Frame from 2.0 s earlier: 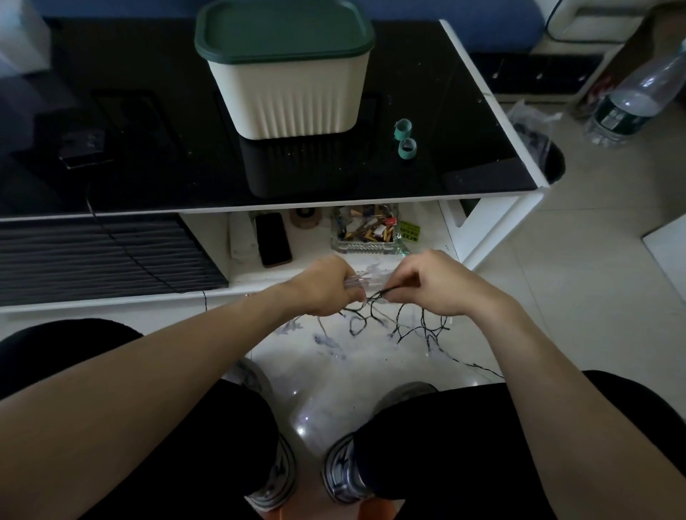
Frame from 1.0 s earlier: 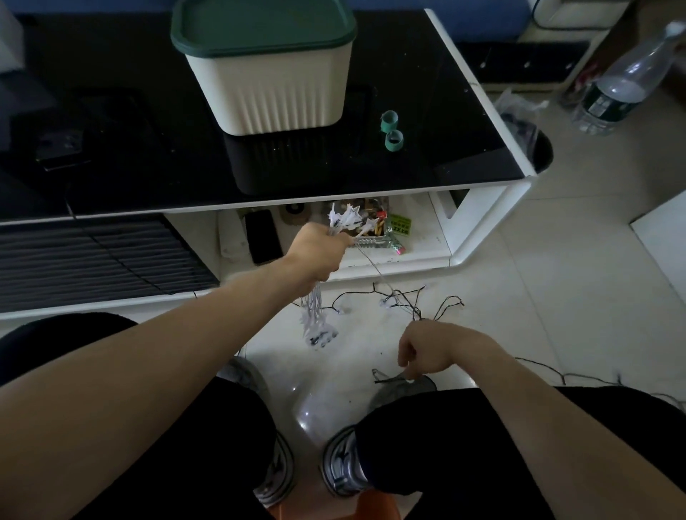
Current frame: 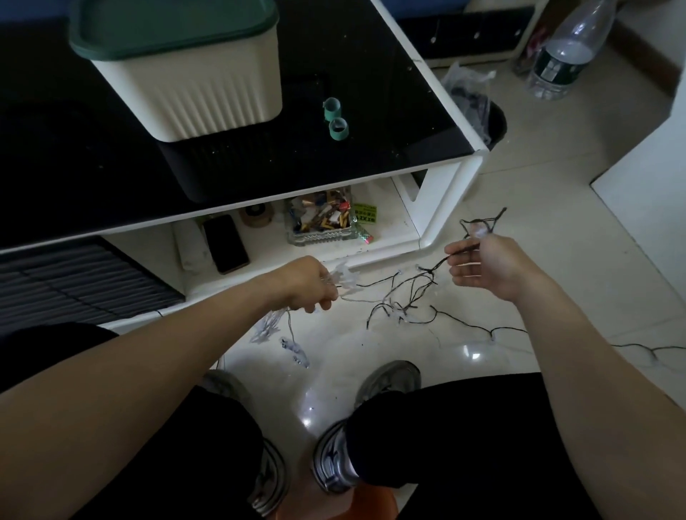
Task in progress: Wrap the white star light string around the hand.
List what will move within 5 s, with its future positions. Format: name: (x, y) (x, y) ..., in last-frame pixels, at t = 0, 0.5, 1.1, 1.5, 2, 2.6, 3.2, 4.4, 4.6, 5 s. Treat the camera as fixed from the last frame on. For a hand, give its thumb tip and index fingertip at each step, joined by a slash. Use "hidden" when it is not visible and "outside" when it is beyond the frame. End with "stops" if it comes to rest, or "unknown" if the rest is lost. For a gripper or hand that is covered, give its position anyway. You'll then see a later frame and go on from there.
white star light string: (313, 287) (299, 277) (294, 277) (295, 277) (292, 276) (296, 274) (309, 249) (271, 226) (244, 213) (220, 208)
black wire light string: (413, 292) (370, 318) (349, 313) (349, 313) (354, 310) (358, 326) (366, 333) stops
left hand: (334, 292)/(332, 301) (329, 275)/(327, 287) (315, 271)/(314, 283) (322, 266)/(321, 275) (315, 264)/(314, 272) (320, 267)/(320, 277) (328, 225)/(333, 246) (288, 199)/(278, 221) (244, 178)/(251, 190) (210, 172)/(219, 188)
right hand: (468, 232)/(447, 256) (395, 342)/(388, 316) (357, 318)/(358, 306) (344, 303)/(341, 299) (344, 311)/(354, 315) (363, 322)/(360, 309) (383, 268)/(397, 293) (372, 263)/(378, 228) (392, 269)/(398, 249) (399, 242)/(399, 240)

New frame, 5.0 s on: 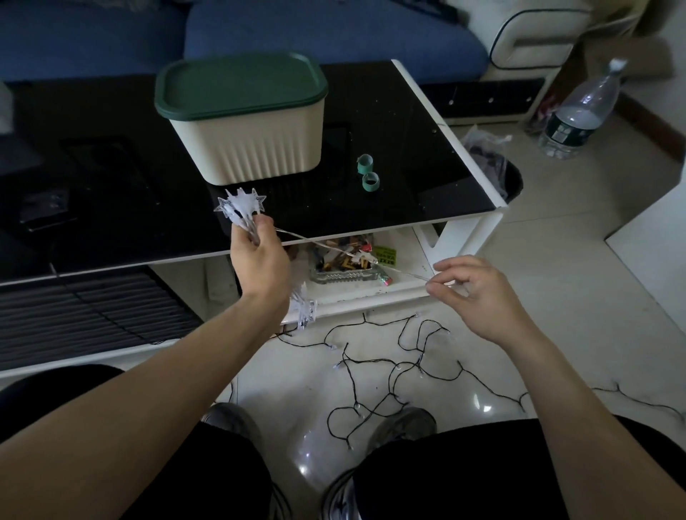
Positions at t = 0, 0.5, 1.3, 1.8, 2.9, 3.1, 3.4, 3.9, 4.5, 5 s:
white star light string: (266, 249) (264, 249) (296, 261) (323, 282) (364, 290) (366, 296) (364, 300) (355, 301) (340, 276) (337, 277)
left hand: (261, 216)/(268, 230) (253, 215)/(264, 224) (281, 222)/(296, 238) (322, 243)/(327, 262) (366, 260)/(382, 278) (372, 262)/(385, 281) (379, 267)/(380, 290) (365, 270)/(370, 290) (335, 243)/(364, 262) (328, 243)/(353, 257)
right hand: (427, 289)/(427, 287) (429, 295)/(430, 293) (419, 303)/(414, 310) (412, 294)/(403, 290) (384, 264)/(387, 255) (381, 266)/(393, 264) (383, 262)/(385, 264) (375, 282)/(375, 269) (439, 300)/(442, 296) (436, 294)/(433, 315)

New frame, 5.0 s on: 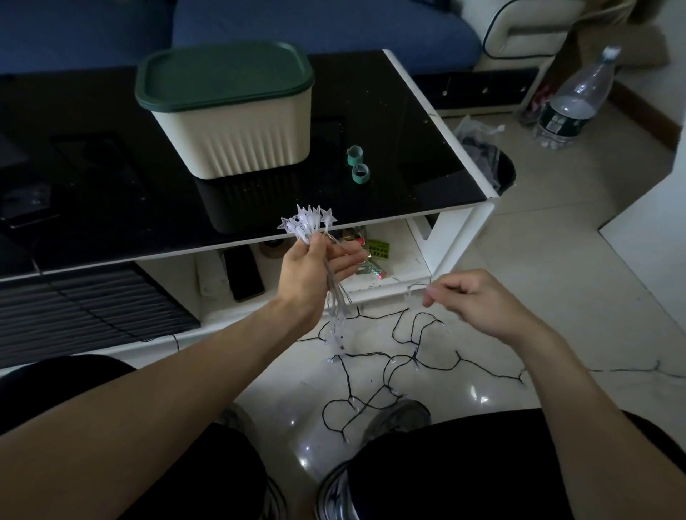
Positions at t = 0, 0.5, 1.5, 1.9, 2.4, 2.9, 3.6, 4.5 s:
white star light string: (326, 270) (309, 271) (304, 269) (327, 266) (360, 287) (360, 299) (340, 293) (314, 263)
left hand: (316, 236)/(341, 250) (303, 229)/(312, 246) (293, 241)/(299, 247) (324, 234)/(344, 255) (366, 255)/(377, 275) (373, 270)/(381, 295) (345, 260)/(359, 281) (307, 221)/(315, 236)
right hand: (425, 286)/(423, 307) (376, 302)/(383, 306) (430, 295)/(436, 317) (421, 272)/(405, 278) (388, 255)/(386, 262) (380, 269)/(377, 289) (360, 290)/(349, 254) (409, 324)/(422, 335)

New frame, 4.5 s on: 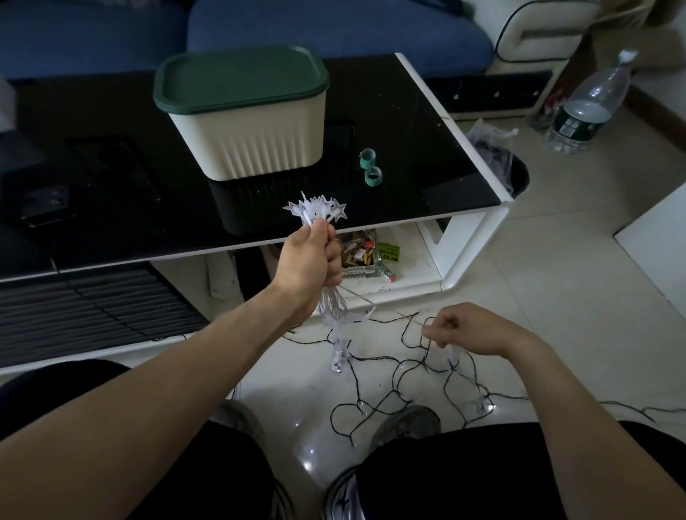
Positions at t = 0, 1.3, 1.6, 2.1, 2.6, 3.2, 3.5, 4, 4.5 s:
white star light string: (326, 266) (346, 285) (358, 289) (368, 296) (370, 307) (360, 294) stops
left hand: (320, 223)/(329, 238) (354, 247)/(364, 269) (366, 251)/(376, 276) (376, 263)/(387, 289) (387, 275)/(381, 297) (371, 261)/(379, 284) stops
right hand: (421, 329)/(434, 340) (436, 282)/(426, 289) (417, 276)/(402, 278) (395, 281)/(396, 277) (392, 277)/(391, 277) (406, 348)/(400, 334) (390, 348)/(386, 333) (398, 347)/(399, 343) (394, 346)/(396, 344)

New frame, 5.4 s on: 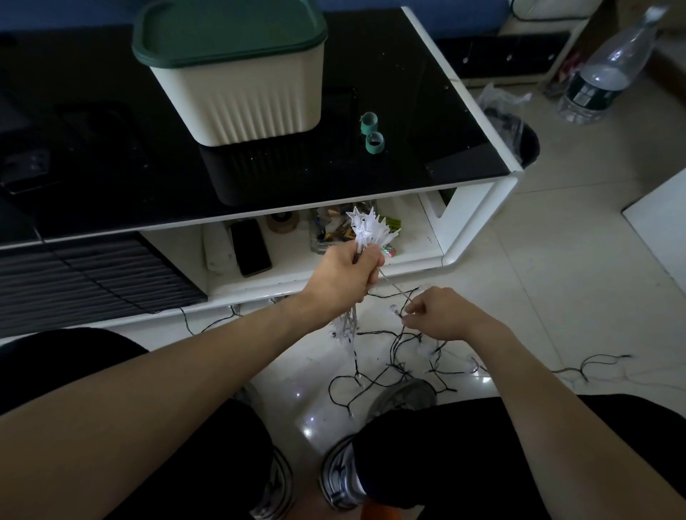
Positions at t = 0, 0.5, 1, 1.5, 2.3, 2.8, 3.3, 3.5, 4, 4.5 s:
white star light string: (357, 277) (326, 254) (319, 242) (317, 241) (330, 242) (350, 256) (354, 276) (358, 278) (355, 275) (349, 258)
left hand: (376, 244)/(379, 268) (318, 214)/(337, 236) (313, 205)/(319, 224) (310, 210)/(316, 217) (319, 205)/(336, 223) (348, 216)/(369, 247) (347, 233)/(365, 255) (357, 238)/(379, 262) (355, 241)/(376, 258) (347, 215)/(366, 247)
right hand: (404, 317)/(407, 321) (409, 330)/(419, 324) (428, 276)/(424, 273) (444, 291)/(475, 316) (466, 256)/(467, 246) (425, 255)/(416, 246) (374, 262)/(377, 249) (373, 251)/(383, 246) (360, 265)/(359, 240) (362, 273)/(372, 249)

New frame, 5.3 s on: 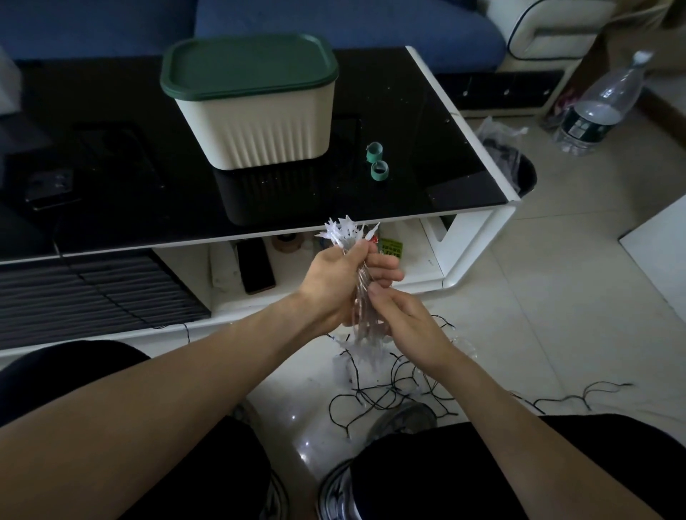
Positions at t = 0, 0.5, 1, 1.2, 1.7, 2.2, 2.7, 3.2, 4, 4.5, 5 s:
white star light string: (361, 284) (351, 282) (374, 277) (380, 278) (361, 277) (371, 274) (350, 257) (323, 258) (363, 306) (349, 285) (371, 293)
left hand: (364, 241)/(380, 254) (347, 225)/(356, 231) (357, 243)/(375, 238) (373, 242)/(387, 247) (347, 220)/(360, 244) (367, 232)/(390, 245) (349, 215)/(355, 229) (327, 221)/(329, 238) (379, 268)/(379, 289) (362, 256)/(365, 272) (384, 259)/(392, 293)
right hand: (368, 287)/(351, 311) (339, 319)/(343, 313) (382, 277)/(361, 304) (393, 267)/(363, 306) (356, 291)/(358, 323) (370, 285)/(371, 320) (391, 323)/(375, 267) (428, 305)/(428, 308) (382, 307)/(385, 300) (409, 297)/(410, 330) (397, 274)/(393, 266)

